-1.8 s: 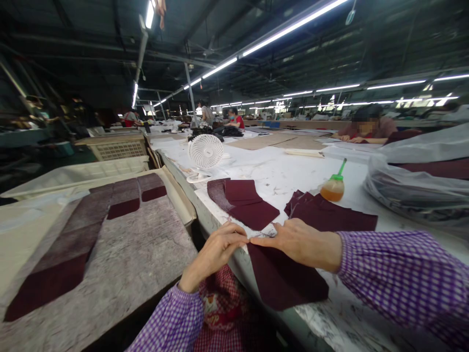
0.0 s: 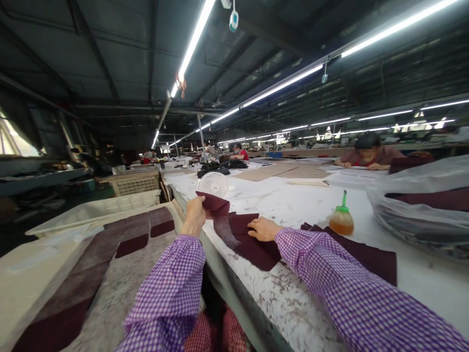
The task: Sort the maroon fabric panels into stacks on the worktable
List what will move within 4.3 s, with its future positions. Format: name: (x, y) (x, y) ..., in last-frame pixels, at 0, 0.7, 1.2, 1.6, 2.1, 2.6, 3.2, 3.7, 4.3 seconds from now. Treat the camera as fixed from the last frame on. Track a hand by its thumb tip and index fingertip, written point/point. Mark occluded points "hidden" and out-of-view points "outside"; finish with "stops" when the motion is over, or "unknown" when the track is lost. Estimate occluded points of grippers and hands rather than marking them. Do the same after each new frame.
maroon fabric panel: (214, 204) (294, 286) (319, 332) (323, 341) (318, 334) (318, 336) (323, 338) (319, 338) (317, 339)
left hand: (211, 193)/(211, 193) (284, 311)/(293, 306) (299, 283)/(298, 273) (299, 281)/(299, 281) (293, 281)/(301, 284) (295, 280)/(303, 285) (292, 284)/(300, 289) (279, 293)/(283, 298) (270, 294)/(275, 300)
right hand: (248, 233)/(247, 228) (287, 263)/(280, 248) (318, 298)/(285, 258) (312, 295)/(282, 261) (316, 271)/(309, 278) (313, 276)/(315, 283) (315, 285)/(301, 285) (325, 297)/(290, 288) (310, 295)/(278, 290)

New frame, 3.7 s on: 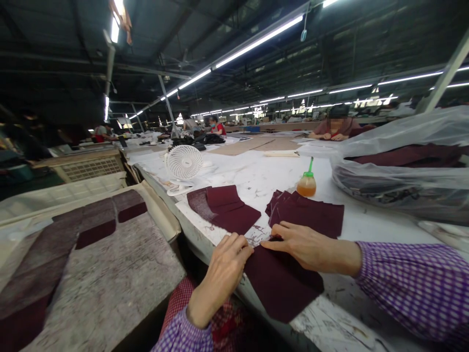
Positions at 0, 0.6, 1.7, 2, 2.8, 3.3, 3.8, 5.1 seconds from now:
maroon fabric panel: (282, 279) (275, 280) (303, 219) (322, 209) stops
maroon fabric panel: (224, 198) (224, 198) (227, 195) (227, 196) (225, 197) (224, 196) hidden (272, 277)
left hand: (251, 251)/(255, 254) (243, 254)/(247, 258) (228, 204)/(228, 203) (228, 198)/(227, 198) (225, 195)/(222, 192) (222, 190)/(218, 187) unknown
right hand: (290, 247)/(261, 245) (278, 248)/(251, 249) (293, 199)/(289, 202) (271, 198)/(261, 197) (235, 189)/(228, 191) (233, 199)/(230, 202) (227, 205)/(226, 201) (275, 252)/(261, 224)

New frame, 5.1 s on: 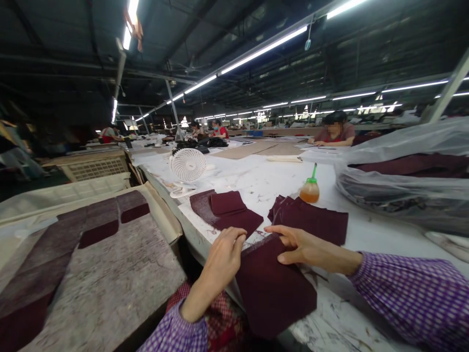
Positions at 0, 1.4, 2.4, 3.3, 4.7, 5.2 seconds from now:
maroon fabric panel: (275, 285) (291, 287) (285, 287) (272, 290) (311, 226) (326, 218)
left hand: (245, 235)/(251, 237) (270, 245)/(277, 245) (256, 253)/(261, 257) (244, 257)/(248, 264) (233, 207)/(235, 207) (219, 186)/(218, 185)
right hand: (278, 259)/(263, 229) (285, 241)/(285, 244) (289, 250)/(273, 250) (284, 256)/(253, 255) (298, 205)/(291, 205) (230, 206)/(229, 204)

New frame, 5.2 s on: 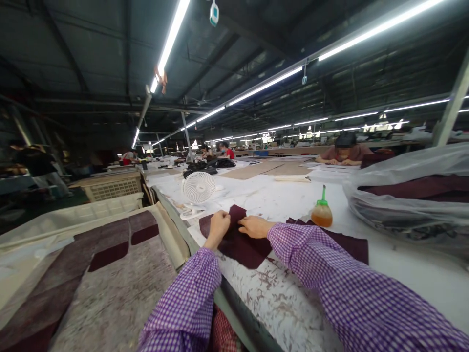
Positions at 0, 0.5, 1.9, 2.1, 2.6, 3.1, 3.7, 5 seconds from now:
maroon fabric panel: (234, 219) (203, 209) (289, 313) (286, 302) (285, 279) (277, 287) (274, 288) (297, 306)
left hand: (228, 208)/(227, 207) (187, 205)/(187, 205) (271, 266)/(273, 258) (263, 261)/(260, 253) (252, 248)/(250, 248) (244, 253)/(248, 250) (253, 265)/(244, 246) (230, 245)/(241, 247)
right hand: (239, 229)/(237, 227) (240, 234)/(238, 229) (292, 290)/(281, 270) (291, 282)/(278, 259) (291, 259)/(285, 243) (297, 278)/(289, 296) (298, 269)/(282, 274) (288, 261)/(299, 274)

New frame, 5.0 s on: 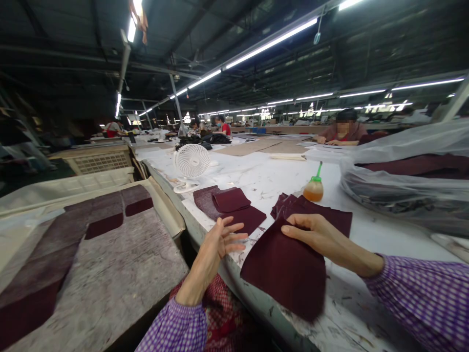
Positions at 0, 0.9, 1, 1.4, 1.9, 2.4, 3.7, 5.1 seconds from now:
maroon fabric panel: (286, 266) (278, 263) (278, 261) (274, 253) (272, 252) (267, 258) (246, 237) (243, 279)
left hand: (225, 215)/(235, 217) (253, 225)/(249, 239) (249, 225)/(245, 242) (245, 225)/(236, 240) (240, 222)/(239, 236) (236, 224)/(232, 239) (221, 211)/(219, 221) unknown
right hand: (280, 229)/(290, 240) (282, 237)/(292, 245) (281, 232)/(293, 242) (283, 224)/(304, 233) (286, 219)/(303, 235) (289, 221)/(308, 240) (266, 210)/(275, 220) (244, 247)/(260, 256)

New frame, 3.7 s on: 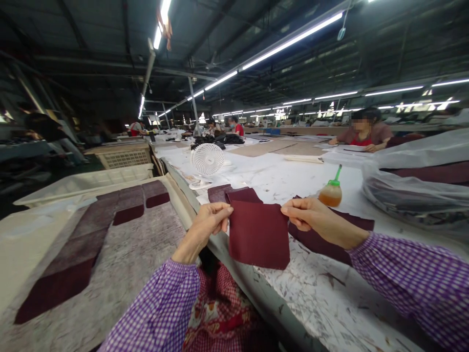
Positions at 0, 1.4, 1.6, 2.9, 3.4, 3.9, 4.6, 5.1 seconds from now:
maroon fabric panel: (259, 235) (255, 273) (259, 265) (255, 248) (255, 247) (254, 251) (249, 250) (250, 248)
right hand: (280, 209)/(289, 220) (257, 243)/(272, 253) (260, 236)/(276, 246) (266, 226)/(283, 237) (268, 224)/(283, 238) (262, 232)/(273, 239) stops

